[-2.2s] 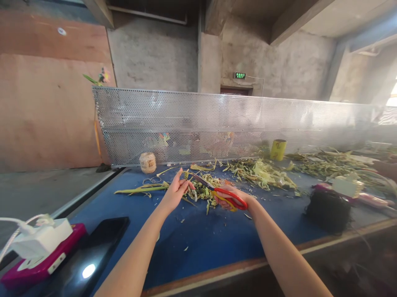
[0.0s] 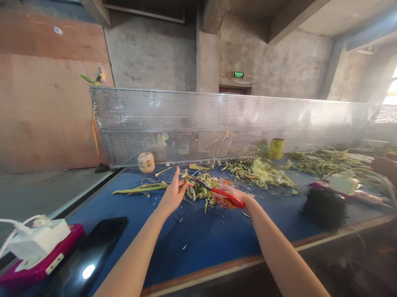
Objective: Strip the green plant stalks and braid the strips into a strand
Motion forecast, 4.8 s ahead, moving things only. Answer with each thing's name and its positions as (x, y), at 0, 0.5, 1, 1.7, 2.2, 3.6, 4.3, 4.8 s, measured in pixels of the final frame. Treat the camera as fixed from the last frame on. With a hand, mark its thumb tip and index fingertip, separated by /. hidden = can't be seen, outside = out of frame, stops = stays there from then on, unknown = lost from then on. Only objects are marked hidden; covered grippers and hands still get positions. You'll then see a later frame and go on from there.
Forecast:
scissors with red and yellow handles: (217, 193) (217, 192) (213, 205) (210, 214) stops
green plant stalk: (185, 178) (186, 179) (169, 175) (169, 174) (170, 174) (107, 176) (185, 174) (196, 185)
left hand: (189, 183)/(180, 166) (188, 182)/(180, 166) (175, 177)/(162, 167) (175, 178)/(163, 168) (176, 179)/(164, 167) (120, 178)/(107, 174) (187, 181)/(178, 166) (194, 189)/(183, 169)
right hand: (212, 193)/(218, 199) (212, 192)/(219, 196) (217, 211)/(215, 206) (232, 184)/(228, 183) (235, 194)/(231, 193) (236, 182)/(233, 182) (223, 178)/(222, 176) (204, 189)/(205, 183)

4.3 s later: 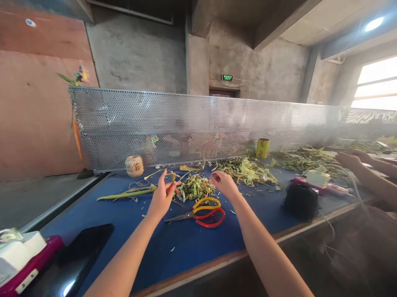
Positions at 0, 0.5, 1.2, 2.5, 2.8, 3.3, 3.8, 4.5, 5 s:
green plant stalk: (173, 177) (185, 187) (189, 189) (162, 196) stops
left hand: (176, 184)/(167, 170) (183, 191)/(171, 172) (188, 194)/(179, 172) (154, 195)/(149, 179) (151, 196)/(147, 181) (146, 197)/(146, 182) (145, 199)/(144, 184) (140, 201)/(136, 187) (150, 194)/(152, 179)
right hand: (212, 179)/(211, 177) (193, 190)/(194, 185) (188, 189)/(187, 187) (214, 181)/(215, 189) (218, 186)/(217, 189) (217, 185)/(217, 189) (217, 187)/(216, 191) (217, 186)/(216, 190) (204, 184)/(207, 188)

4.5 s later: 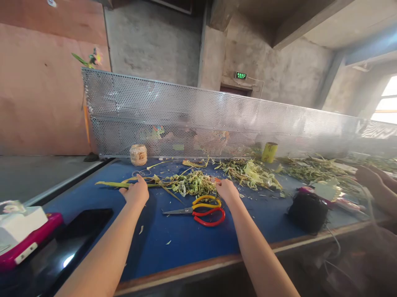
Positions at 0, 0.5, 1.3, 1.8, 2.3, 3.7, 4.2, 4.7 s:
green plant stalk: (160, 186) (162, 185) (166, 191) (173, 179) (180, 172) hidden hidden hidden
left hand: (140, 189)/(137, 174) (151, 184)/(154, 169) (153, 186)/(156, 171) (162, 186)/(163, 169) (167, 174)/(160, 165) unknown
right hand: (219, 184)/(218, 188) (207, 180)/(209, 184) (179, 207)/(185, 206) (202, 173)/(203, 177) (219, 167)/(218, 171) (238, 174)/(233, 171) (279, 177)/(283, 174) (279, 180)/(282, 174)

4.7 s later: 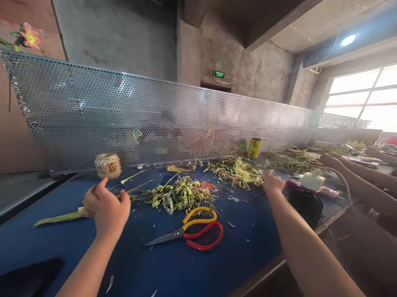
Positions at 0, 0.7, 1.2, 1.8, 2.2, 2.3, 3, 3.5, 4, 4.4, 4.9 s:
thin pale plant strip: hidden (222, 160) (169, 193) (177, 197) stops
left hand: (124, 188)/(106, 178) (139, 188)/(134, 176) (168, 197)/(166, 178) (172, 197)/(172, 181) (173, 199)/(175, 179) (173, 199)/(176, 179) (173, 198)/(174, 180) (171, 200)/(174, 181) (171, 201)/(177, 185) stops
right hand: (271, 177)/(272, 171) (224, 163)/(222, 162) (172, 195)/(173, 194) (178, 202)/(175, 205) (178, 200)/(177, 203) (178, 200)/(177, 203) (176, 198)/(178, 203) (173, 199)/(174, 201) (176, 201)/(176, 207) (174, 202)/(174, 205) (179, 204)/(176, 201)

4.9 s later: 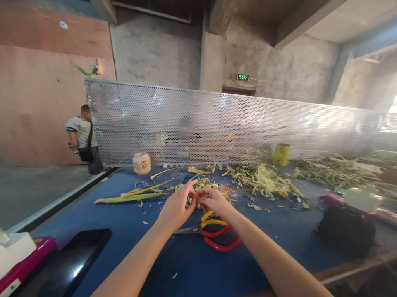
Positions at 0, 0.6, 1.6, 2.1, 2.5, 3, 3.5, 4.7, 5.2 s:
thin pale plant strip: (197, 195) (195, 194) (197, 197) (197, 199) (198, 199) (197, 204) (197, 203) (198, 196) (195, 200)
right hand: (199, 201)/(196, 197) (201, 200)/(195, 198) (197, 197)/(199, 204) (193, 198)/(197, 204) (196, 201)/(199, 204) (199, 204)/(199, 207) (199, 201)/(200, 203) (200, 196)/(202, 203) (196, 201)/(197, 209)

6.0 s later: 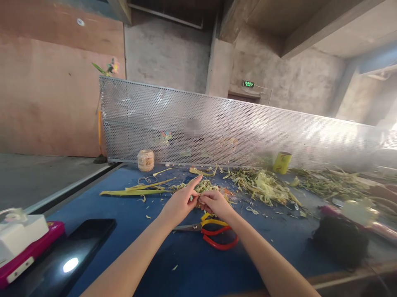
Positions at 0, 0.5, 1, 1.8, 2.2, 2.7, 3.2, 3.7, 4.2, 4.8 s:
left hand: (197, 198)/(202, 177) (197, 199)/(205, 181) (197, 195)/(193, 173) (194, 199)/(196, 175) (194, 198)/(204, 182) (197, 198)/(196, 174) (197, 198)/(193, 175) (197, 200)/(194, 182) (198, 198)/(201, 181) (201, 197)/(196, 182)

